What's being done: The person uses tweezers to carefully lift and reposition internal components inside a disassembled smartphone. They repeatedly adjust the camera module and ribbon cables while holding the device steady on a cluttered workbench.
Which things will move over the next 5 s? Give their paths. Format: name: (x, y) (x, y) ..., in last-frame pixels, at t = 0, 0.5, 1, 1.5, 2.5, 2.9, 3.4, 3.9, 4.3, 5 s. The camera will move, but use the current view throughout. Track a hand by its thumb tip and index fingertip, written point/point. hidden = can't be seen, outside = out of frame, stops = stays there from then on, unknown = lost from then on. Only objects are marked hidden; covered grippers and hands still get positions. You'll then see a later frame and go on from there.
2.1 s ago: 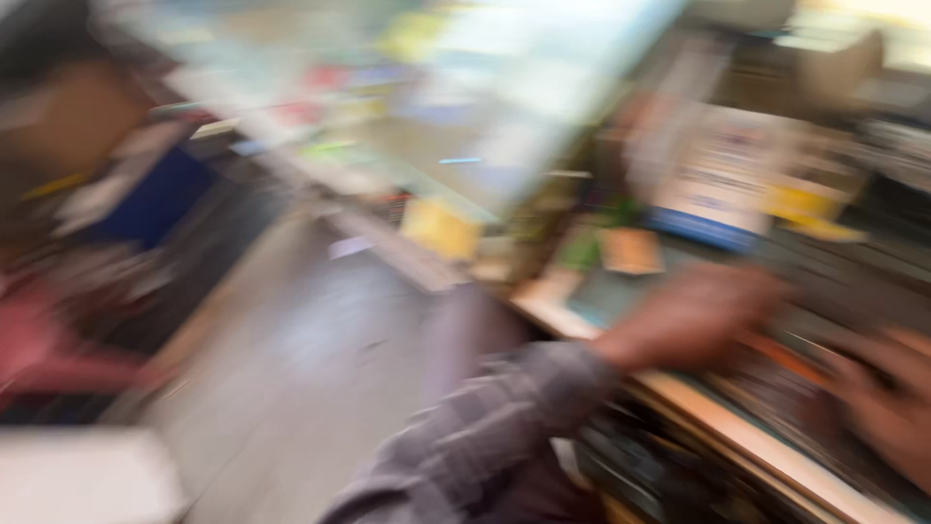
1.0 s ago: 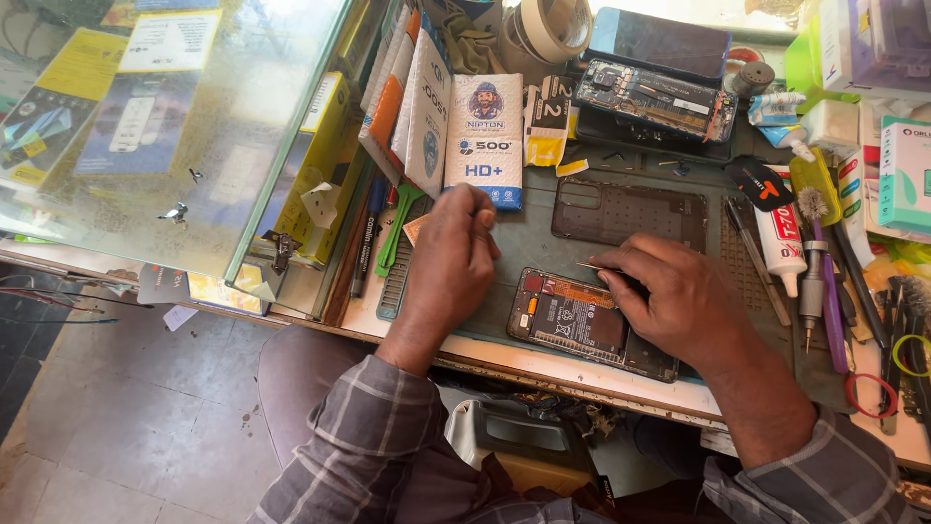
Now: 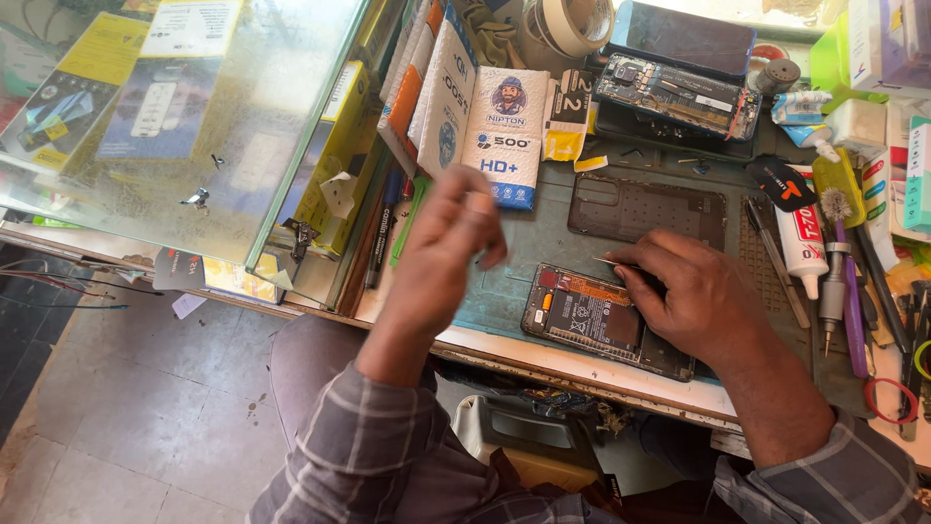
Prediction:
thin metal tweezers / pick tool: (633, 268) (636, 268) (635, 268) (633, 266) (631, 266) (636, 269) (631, 269) (626, 268) (586, 252) (584, 254)
left hand: (492, 198)/(498, 204) (536, 246)/(531, 252) (514, 251)/(506, 247) (495, 256)/(483, 251) (478, 249)/(475, 243) (463, 259)/(440, 252) (136, 163)/(158, 120) (535, 352)/(503, 304) (560, 346)/(525, 288) (564, 349)/(530, 290)
right hand: (618, 273)/(618, 258) (618, 274)/(618, 256) (621, 272)/(619, 256) (618, 272)/(620, 257) (619, 269)/(620, 256) (621, 269)/(621, 256) (620, 271)/(618, 258) (614, 279)/(605, 258) (590, 266)/(573, 254) (592, 268)/(571, 259)

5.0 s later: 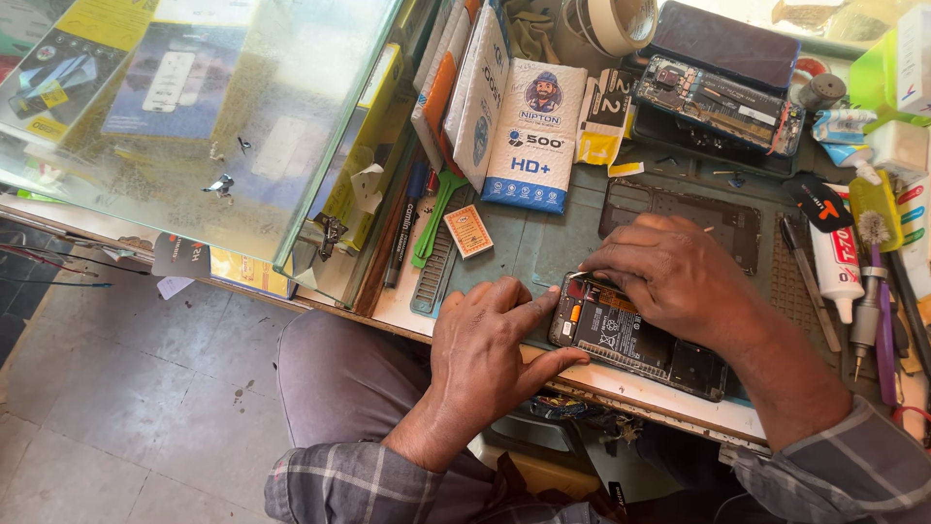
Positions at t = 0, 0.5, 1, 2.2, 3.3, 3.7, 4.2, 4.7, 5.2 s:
thin metal tweezers / pick tool: (607, 263) (604, 266) (606, 265) (611, 270) (630, 267) (628, 268) (725, 306) (769, 421) (754, 399)
left hand: (586, 363)/(550, 298) (585, 362)/(551, 298) (586, 362)/(548, 298) (586, 359)/(544, 291) (560, 278)/(558, 268) (506, 268)/(488, 264) (561, 349)/(561, 278) (580, 365)/(598, 267) (588, 345)/(589, 262)
right hand: (614, 278)/(593, 267) (608, 284)/(587, 274) (605, 279)/(591, 267) (605, 277)/(589, 265) (591, 337)/(603, 260) (598, 295)/(604, 259) (712, 322)/(685, 281) (751, 422)/(744, 395) (749, 403)/(748, 383)

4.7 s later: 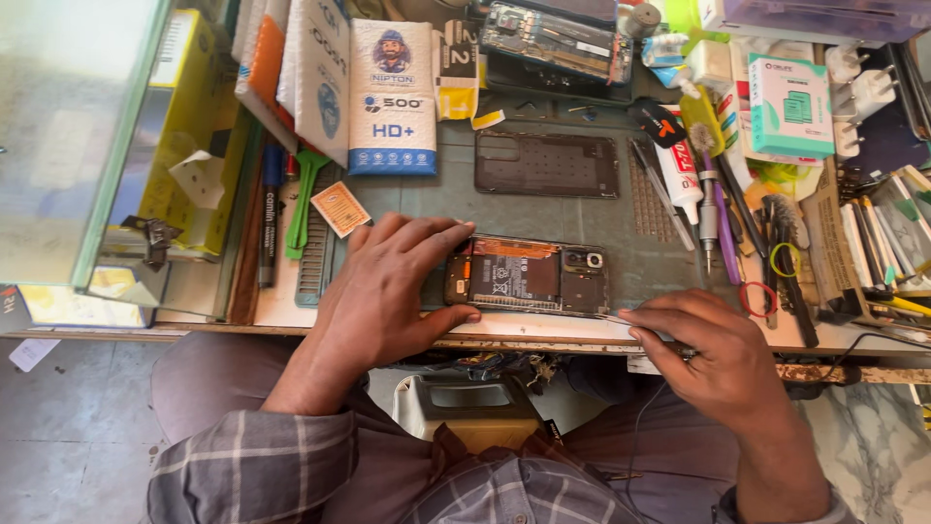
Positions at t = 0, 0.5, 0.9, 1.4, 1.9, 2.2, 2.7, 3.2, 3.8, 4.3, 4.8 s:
thin metal tweezers / pick tool: (650, 329) (633, 313) (650, 302) (636, 290) (637, 296) (630, 287) (625, 286) (619, 291) (633, 293) (639, 293) (628, 287)
left hand: (472, 321)/(468, 221) (476, 301)/(460, 218) (470, 308)/(457, 217) (469, 288)/(461, 212) (470, 290)/(461, 214) (474, 294)/(462, 214) (475, 294)/(462, 215) (474, 294)/(462, 215) (476, 300)/(464, 219) (525, 315)/(504, 220) (561, 316)/(529, 228)
right hand: (637, 334)/(626, 312) (631, 318)/(626, 300) (649, 310)/(641, 293) (660, 300)/(630, 285) (648, 300)/(631, 289) (657, 295)/(626, 285) (652, 293)/(615, 284) (643, 292)/(608, 293) (638, 297)/(624, 291) (659, 301)/(635, 292) (651, 293)/(620, 287)

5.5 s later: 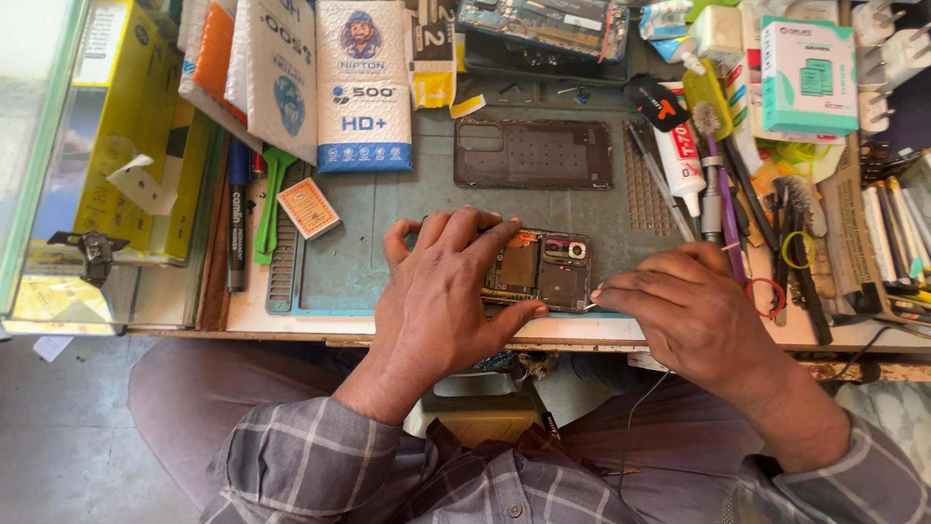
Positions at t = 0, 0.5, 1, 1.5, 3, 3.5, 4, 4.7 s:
thin metal tweezers / pick tool: (620, 301) (623, 305) (629, 320) (640, 340) (588, 308) stops
left hand: (541, 314)/(509, 222) (543, 315)/(511, 223) (537, 314)/(510, 224) (539, 315)/(506, 225) (469, 308)/(419, 208) (471, 310)/(426, 212) stops
right hand: (633, 306)/(605, 295) (631, 309)/(610, 299) (617, 331)/(617, 310) (605, 322)/(606, 296) (603, 323)/(587, 303) (607, 321)/(582, 303) (598, 322)/(585, 304) (600, 329)/(579, 304)

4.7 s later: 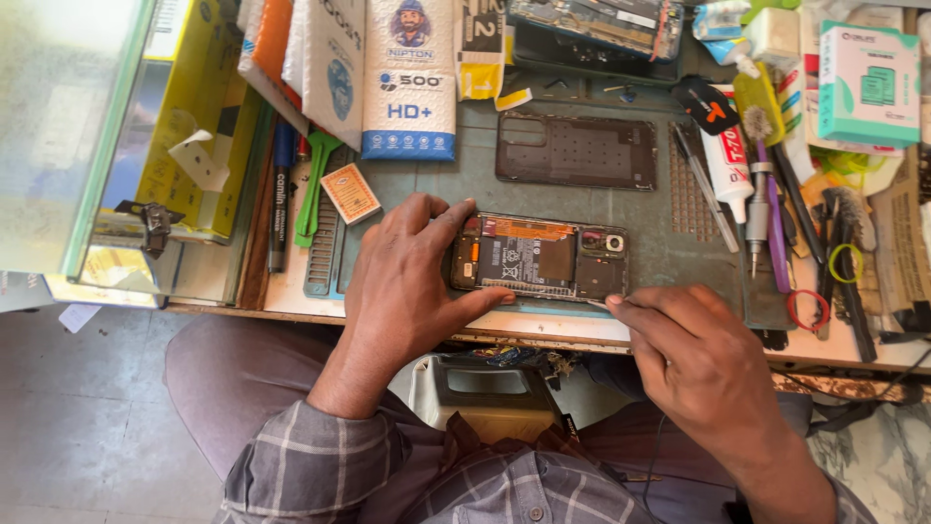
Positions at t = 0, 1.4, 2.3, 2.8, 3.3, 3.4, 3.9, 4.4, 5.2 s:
thin metal tweezers / pick tool: (623, 311) (610, 309) (609, 311) (614, 317) (619, 312) (621, 309) (621, 311) (618, 343) (607, 344)
left hand: (504, 297)/(469, 202) (508, 299)/(467, 204) (505, 295)/(465, 199) (569, 331)/(582, 285) (572, 309)/(571, 296) (573, 306)/(569, 296) (572, 314)/(560, 301) (569, 313)/(561, 291) (560, 314)/(552, 304)
right hand: (635, 328)/(616, 301) (621, 338)/(593, 292) (621, 324)/(609, 304) (616, 323)/(608, 311) (610, 322)/(616, 297) (604, 320)/(612, 291) (593, 316)/(602, 287) (598, 318)/(607, 310) (587, 314)/(605, 304)

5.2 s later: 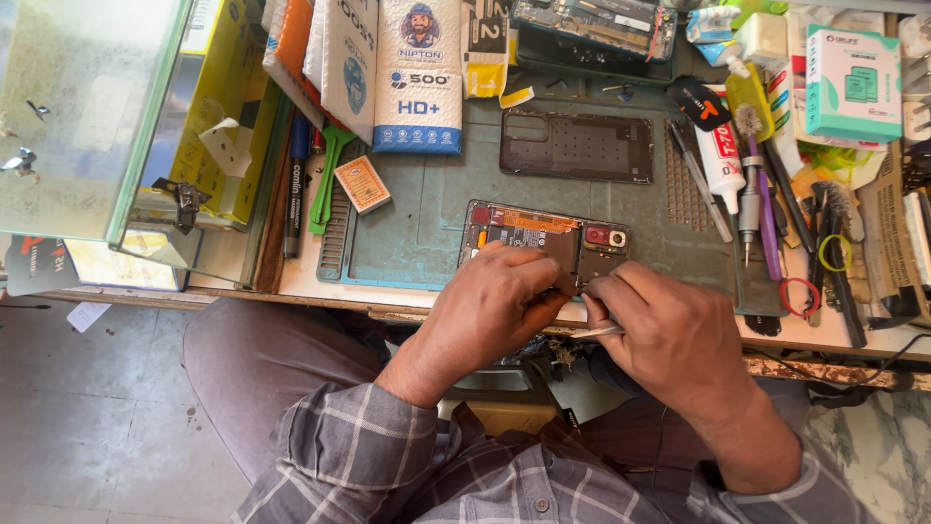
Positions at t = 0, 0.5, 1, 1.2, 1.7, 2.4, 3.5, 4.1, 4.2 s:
thin metal tweezers / pick tool: (607, 330) (608, 315) (623, 314) (620, 296) (612, 313) (578, 300) (593, 377) (601, 300) (601, 300)
left hand: (562, 301)/(554, 292) (549, 290)/(554, 270) (408, 256)/(422, 249) (412, 241)/(409, 225) (489, 280)/(487, 201) (494, 279)/(485, 205) (495, 273)/(488, 230) (492, 293)/(462, 202) (493, 293)/(461, 202)
right hand: (587, 303)/(604, 293) (587, 289)/(604, 279) (591, 304)/(609, 282) (603, 307)/(606, 275) (587, 310)/(595, 290) (568, 299)/(584, 281) (551, 380)/(575, 370) (607, 314)/(605, 295) (605, 312)/(603, 293)

